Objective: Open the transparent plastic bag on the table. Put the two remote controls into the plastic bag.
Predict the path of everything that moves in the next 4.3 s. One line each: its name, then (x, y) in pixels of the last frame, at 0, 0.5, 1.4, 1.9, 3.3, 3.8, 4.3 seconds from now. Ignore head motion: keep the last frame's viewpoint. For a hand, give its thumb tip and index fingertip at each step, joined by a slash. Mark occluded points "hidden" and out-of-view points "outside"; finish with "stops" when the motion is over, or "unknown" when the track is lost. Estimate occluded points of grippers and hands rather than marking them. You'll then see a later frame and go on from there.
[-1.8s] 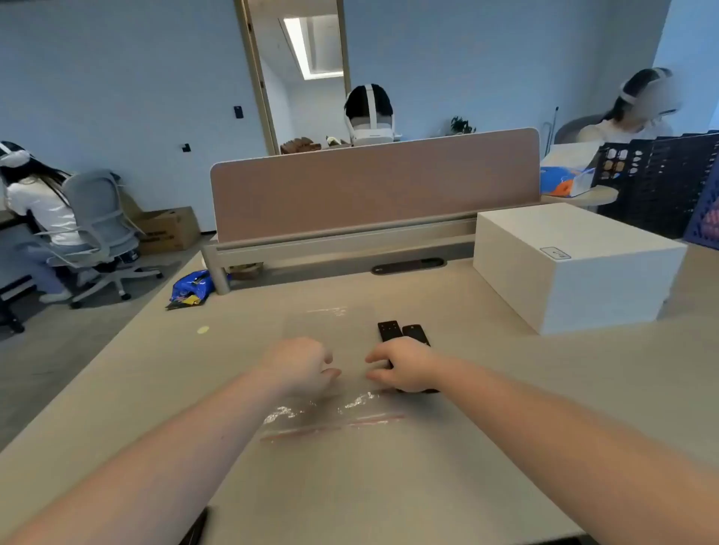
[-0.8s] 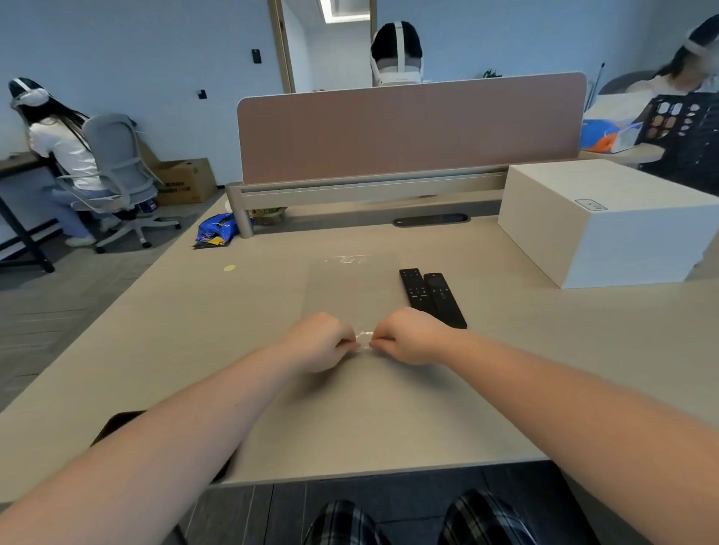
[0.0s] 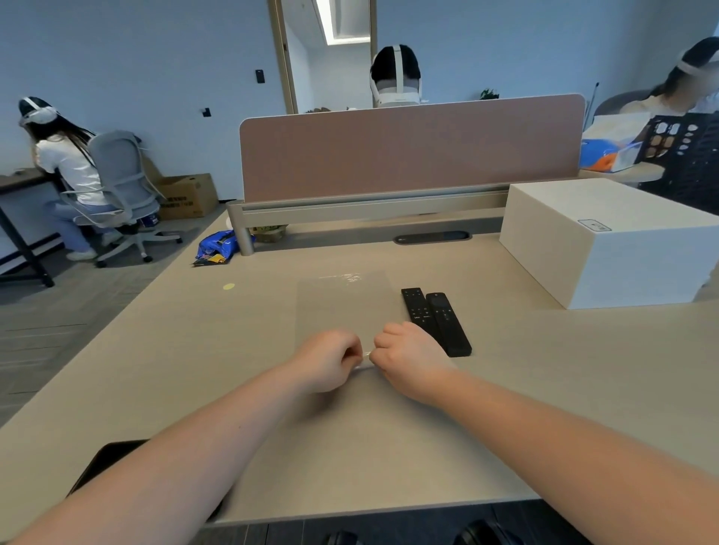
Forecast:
transparent zip plastic bag: (345, 317) (347, 313) (360, 311) (364, 308) (328, 295) (350, 294) (346, 294)
black remote control with square ends: (421, 316) (421, 316) (421, 316) (420, 307) (386, 321) (377, 324) (341, 300)
left hand: (354, 352)/(357, 356) (352, 342)/(356, 345) (327, 308)/(338, 311) (323, 325)/(345, 281) (315, 324)/(325, 300) (345, 328)/(360, 297) (344, 326)/(364, 296)
right hand: (397, 385)/(392, 380) (400, 397)/(388, 388) (392, 392)/(400, 385) (405, 328)/(406, 319) (420, 341)/(415, 336) (372, 332)/(378, 342) (345, 331)/(347, 317)

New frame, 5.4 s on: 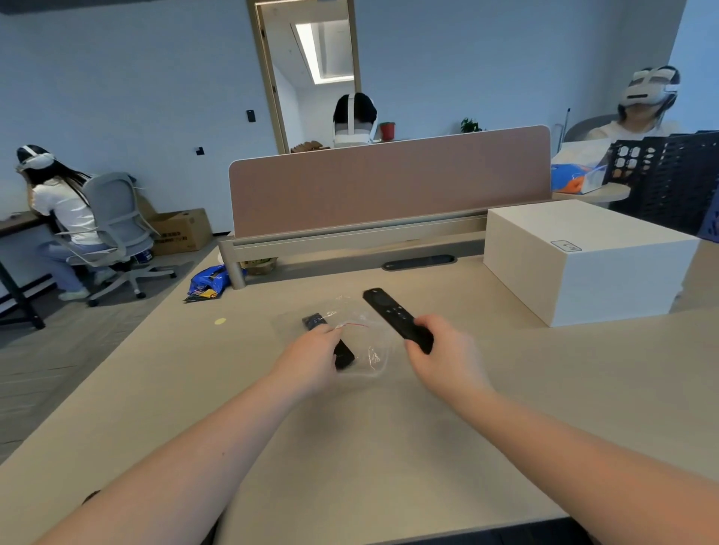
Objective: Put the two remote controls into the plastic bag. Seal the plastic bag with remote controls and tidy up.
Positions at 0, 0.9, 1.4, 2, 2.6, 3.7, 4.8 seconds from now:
black remote control with rounded ends: (398, 318) (338, 324) (339, 323) (343, 338) stops
left hand: (331, 354)/(343, 331) (322, 363)/(354, 328) (323, 364)/(355, 332) (342, 378)/(353, 349) (303, 416)/(316, 403) (316, 382)/(303, 395) (314, 378)/(307, 392)
right hand: (411, 337)/(411, 316) (356, 349)/(352, 341) (356, 350)/(348, 344) (380, 351)/(374, 350) (415, 344)/(384, 313) (341, 380)/(341, 371) (340, 397)/(348, 396)

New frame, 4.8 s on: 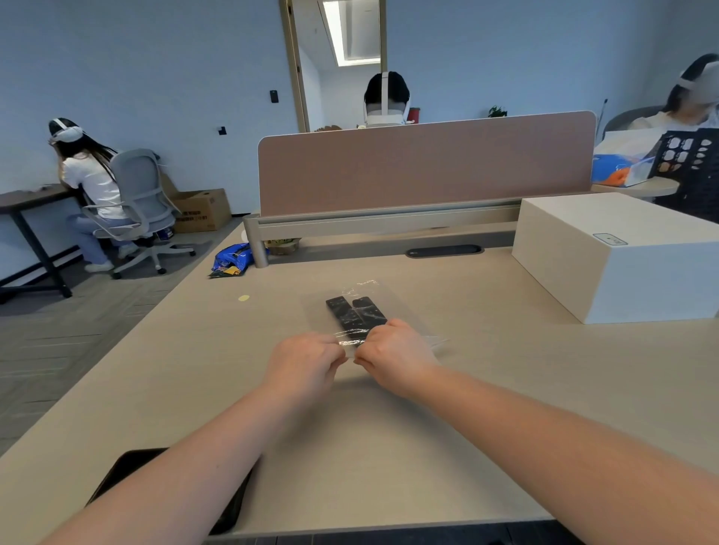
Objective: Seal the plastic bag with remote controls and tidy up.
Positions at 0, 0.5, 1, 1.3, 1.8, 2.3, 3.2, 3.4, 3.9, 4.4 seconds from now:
transparent zip plastic bag: (364, 321) (363, 321) (364, 321) (364, 321) (365, 325) (371, 325) (377, 336) (377, 336) (379, 330) (453, 312)
black remote control with square ends: (348, 320) (348, 320) (348, 320) (348, 320) (348, 320) (348, 320) (348, 320) (348, 320) (369, 315) (448, 291)
black remote control with rounded ends: (373, 316) (373, 316) (373, 316) (373, 316) (373, 316) (373, 316) (373, 316) (373, 316) (395, 308) (474, 285)
left hand: (341, 358)/(332, 371) (342, 362)/(329, 370) (337, 369)/(330, 374) (333, 375)/(327, 376) (331, 373)/(320, 381) (331, 384)/(322, 385) (332, 363)/(317, 373) (318, 346)/(307, 349) (329, 330)/(339, 321) (422, 297)/(417, 292)
right hand: (364, 378)/(373, 378) (377, 370)/(377, 367) (383, 379)/(379, 378) (397, 367)/(387, 372) (464, 363)/(449, 367) (489, 389)/(471, 371) (482, 346)/(457, 332) (454, 328)/(447, 326) (426, 318)/(406, 307) (500, 306)/(484, 295)

